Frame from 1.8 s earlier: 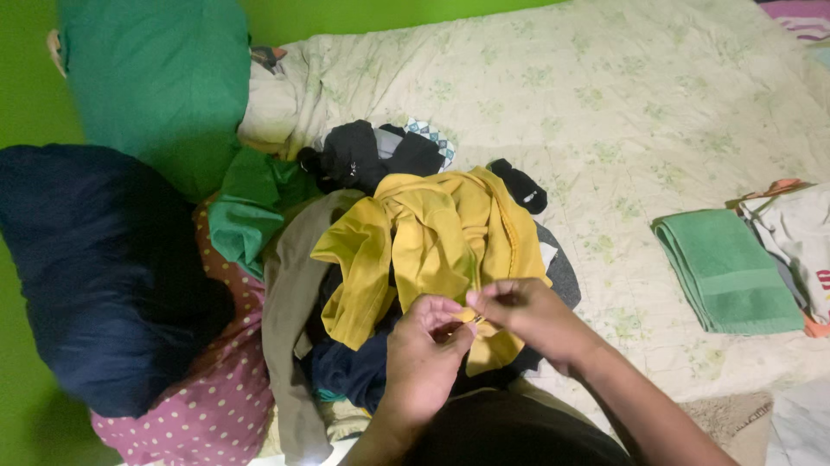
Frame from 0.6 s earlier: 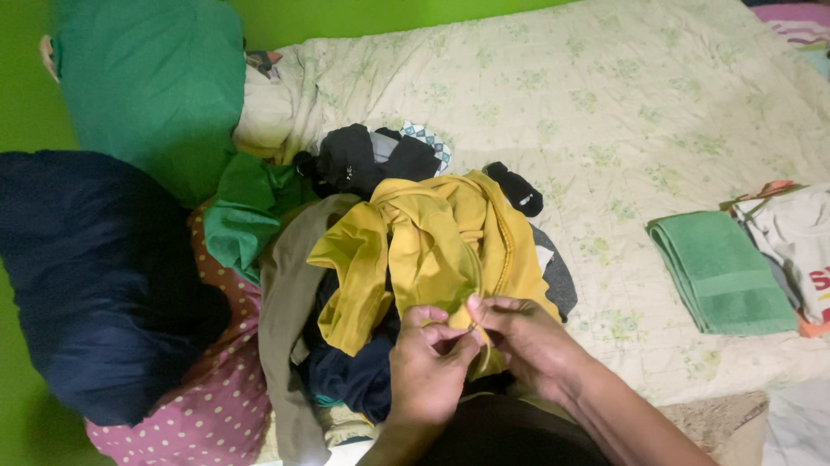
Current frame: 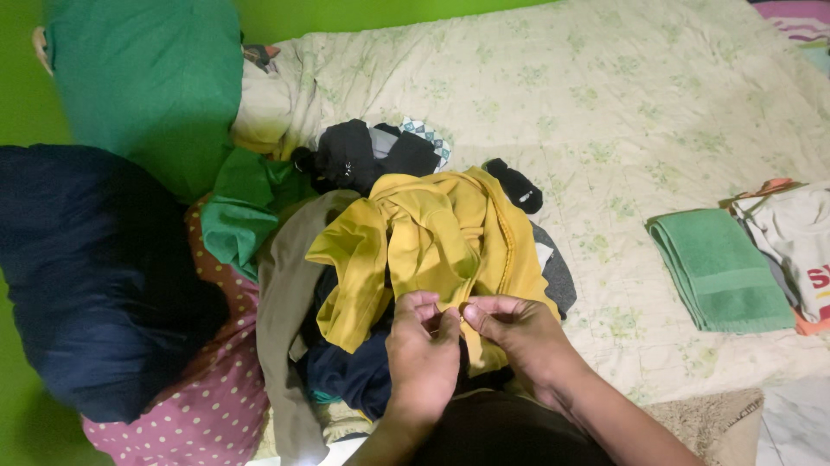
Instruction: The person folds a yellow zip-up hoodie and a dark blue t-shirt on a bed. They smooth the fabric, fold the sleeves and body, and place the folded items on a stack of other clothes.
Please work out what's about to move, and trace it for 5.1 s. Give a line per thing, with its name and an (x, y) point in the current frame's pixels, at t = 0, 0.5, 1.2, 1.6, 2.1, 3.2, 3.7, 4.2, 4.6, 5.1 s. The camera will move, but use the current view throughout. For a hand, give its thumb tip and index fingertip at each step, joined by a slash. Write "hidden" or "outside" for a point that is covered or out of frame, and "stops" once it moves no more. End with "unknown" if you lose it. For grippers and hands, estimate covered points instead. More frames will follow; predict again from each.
yellow zip-up hoodie: (434, 250) (432, 249) (425, 247) (430, 249) (423, 259) (414, 238) (418, 236) (416, 238) stops
left hand: (454, 311)/(432, 296) (457, 296)/(439, 282) (465, 299)/(449, 290) (480, 309)/(487, 286) (497, 329)/(499, 325) (493, 320)/(488, 308) (502, 303)/(491, 308) (493, 308)/(500, 305) (499, 302)/(502, 304) (509, 291)/(512, 298)
right hand: (470, 312)/(465, 312) (474, 298)/(476, 301) (473, 294)/(481, 293) (505, 331)/(507, 326) (521, 327)/(521, 314) (500, 326)/(496, 317) (501, 314)/(502, 307) (507, 325)/(505, 312) (510, 319)/(500, 318) (507, 318)/(499, 316)

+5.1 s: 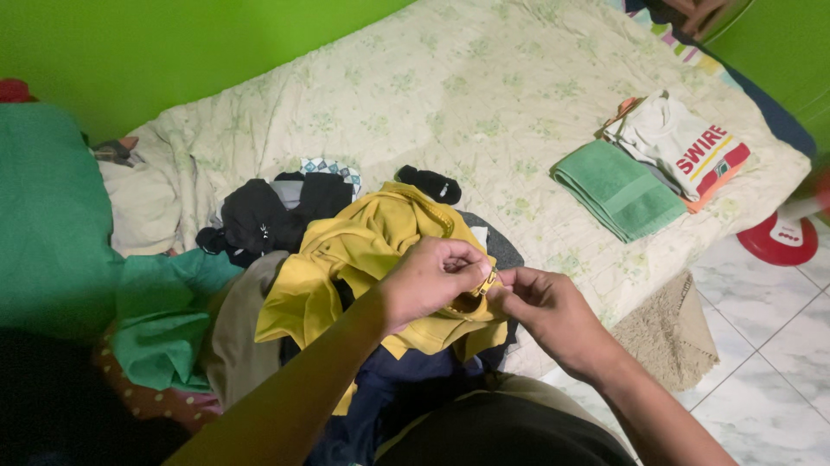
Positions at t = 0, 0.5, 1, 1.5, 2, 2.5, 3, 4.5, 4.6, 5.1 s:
yellow zip-up hoodie: (376, 255) (376, 255) (376, 254) (377, 252) (374, 256) (376, 272) (378, 272) (395, 268) (391, 275) (387, 284)
left hand: (488, 268)/(492, 272) (483, 278)/(486, 276) (482, 277)/(486, 272) (485, 283)/(486, 280) (483, 289)/(483, 286) (484, 275)/(470, 285) (494, 287)/(479, 284) (486, 320)/(497, 343) (482, 323)/(484, 333) (456, 362)/(452, 349)
right hand: (495, 293)/(486, 295) (496, 293)/(488, 300) (496, 301)/(488, 305) (503, 293)/(493, 297) (496, 302)/(492, 297) (505, 296)/(501, 297) (509, 289)/(507, 291) (506, 312)/(492, 322) (500, 333)/(481, 346) (473, 369)/(462, 345)

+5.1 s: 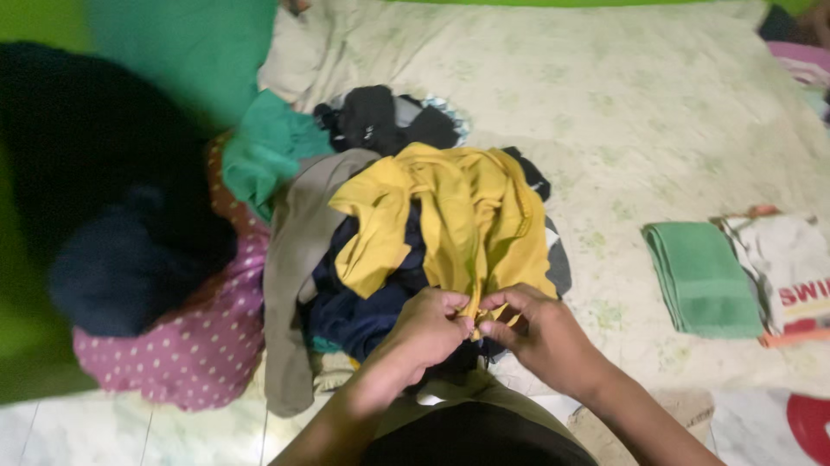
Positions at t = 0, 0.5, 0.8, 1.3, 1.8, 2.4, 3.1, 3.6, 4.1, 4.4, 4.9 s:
yellow zip-up hoodie: (454, 223) (447, 220) (446, 218) (448, 216) (454, 215) (457, 214) (453, 216) (454, 223) (452, 239) (449, 237) (455, 246)
left hand: (471, 320)/(471, 310) (460, 296)/(452, 291) (459, 293)/(462, 296) (469, 294)/(471, 297) (482, 289)/(479, 290) (476, 290)/(467, 291) (456, 288)/(450, 287) (466, 289)/(456, 286) (413, 324)/(411, 323) (447, 294)/(423, 267) (484, 311)/(466, 313)
right hand: (486, 329)/(486, 307) (478, 305)/(479, 295) (479, 299)/(481, 288) (480, 277)/(487, 288) (489, 278)/(488, 297) (487, 292)/(498, 286) (514, 260)/(524, 262) (508, 250)/(506, 246) (529, 196)/(525, 192) (490, 217)/(485, 212) (508, 214)/(502, 208)

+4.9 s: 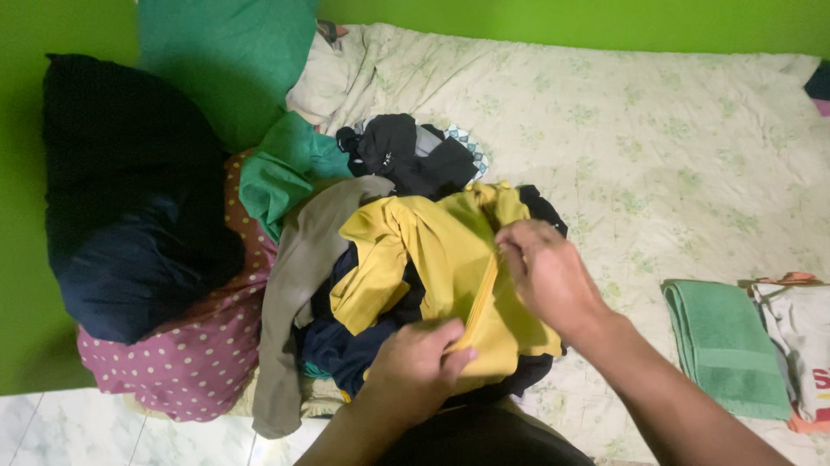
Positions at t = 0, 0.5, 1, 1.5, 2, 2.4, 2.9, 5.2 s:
yellow zip-up hoodie: (451, 278) (451, 289) (438, 260) (454, 281) (446, 314) (463, 302) (527, 210) (487, 186)
left hand: (473, 349)/(455, 347) (401, 399)/(394, 386) (479, 291)/(469, 280) (479, 320)/(459, 325) (448, 267)/(462, 247) (500, 192)/(502, 182) (456, 143)/(450, 112) (314, 226)/(308, 223)
right hand: (508, 251)/(503, 245) (526, 223)/(523, 215) (493, 264)/(495, 254) (514, 235)/(518, 229) (473, 299)/(471, 289) (522, 227)/(528, 201) outside (672, 253)/(649, 236)

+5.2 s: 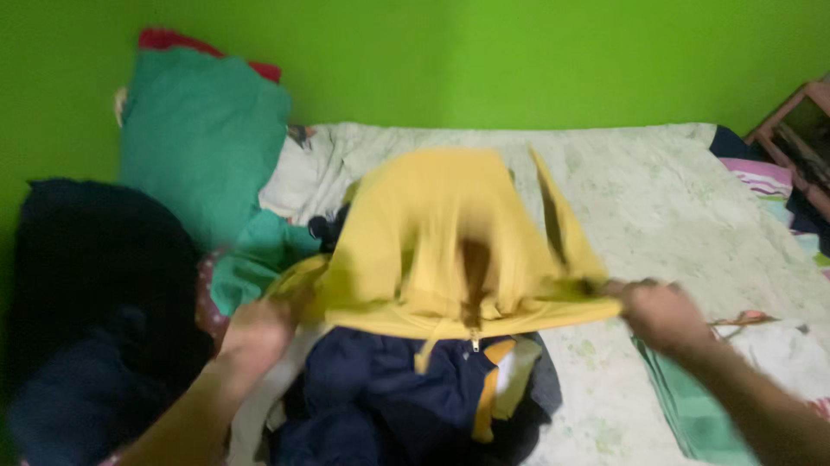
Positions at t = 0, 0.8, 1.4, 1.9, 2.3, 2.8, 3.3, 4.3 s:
yellow zip-up hoodie: (447, 252) (446, 352) (426, 346) (442, 338) (467, 361) (431, 356) (367, 321) (413, 333)
left hand: (288, 309)/(282, 307) (306, 425)/(316, 395) (335, 436)/(337, 419) (332, 439)/(349, 389) (361, 375)/(363, 368) (322, 354)/(329, 349) (237, 332)/(271, 319) (413, 278)/(422, 267)
right hand: (624, 296)/(603, 282) (641, 434)/(622, 407) (497, 452)/(489, 374) (369, 438)/(362, 431) outside/(407, 453) (349, 437)/(360, 407) (323, 451)/(334, 437) (409, 454)/outside

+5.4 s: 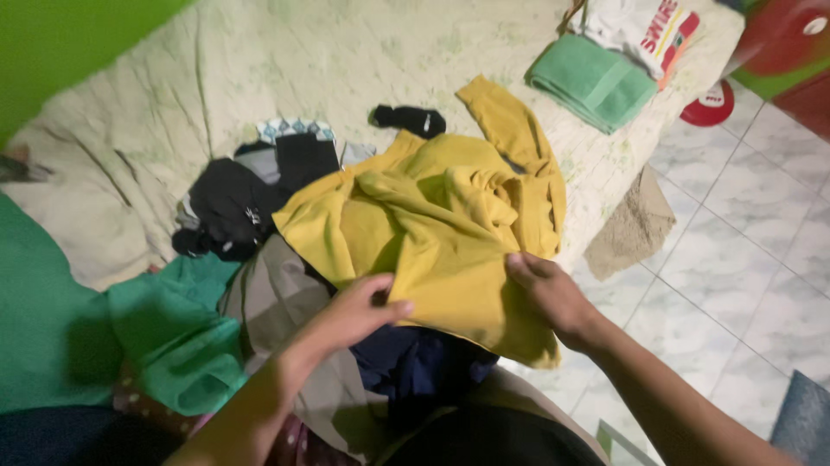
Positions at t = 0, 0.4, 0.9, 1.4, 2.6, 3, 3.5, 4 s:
yellow zip-up hoodie: (441, 233) (466, 254) (488, 272) (507, 283) (495, 297) (494, 309) (479, 310) (469, 289)
left hand: (411, 308)/(410, 297) (407, 293)/(405, 282) (439, 302)/(427, 261) (470, 361)/(465, 286) (423, 355)/(423, 332) (424, 404)/(423, 381) (425, 433)/(424, 397) (432, 420)/(432, 380)
right hand: (511, 259)/(500, 276) (535, 280)/(499, 292) (564, 295)/(523, 283) (562, 339)/(524, 304) (530, 416)/(509, 366) (571, 461)/(556, 445) (514, 327)/(507, 321) (491, 347)/(473, 355)

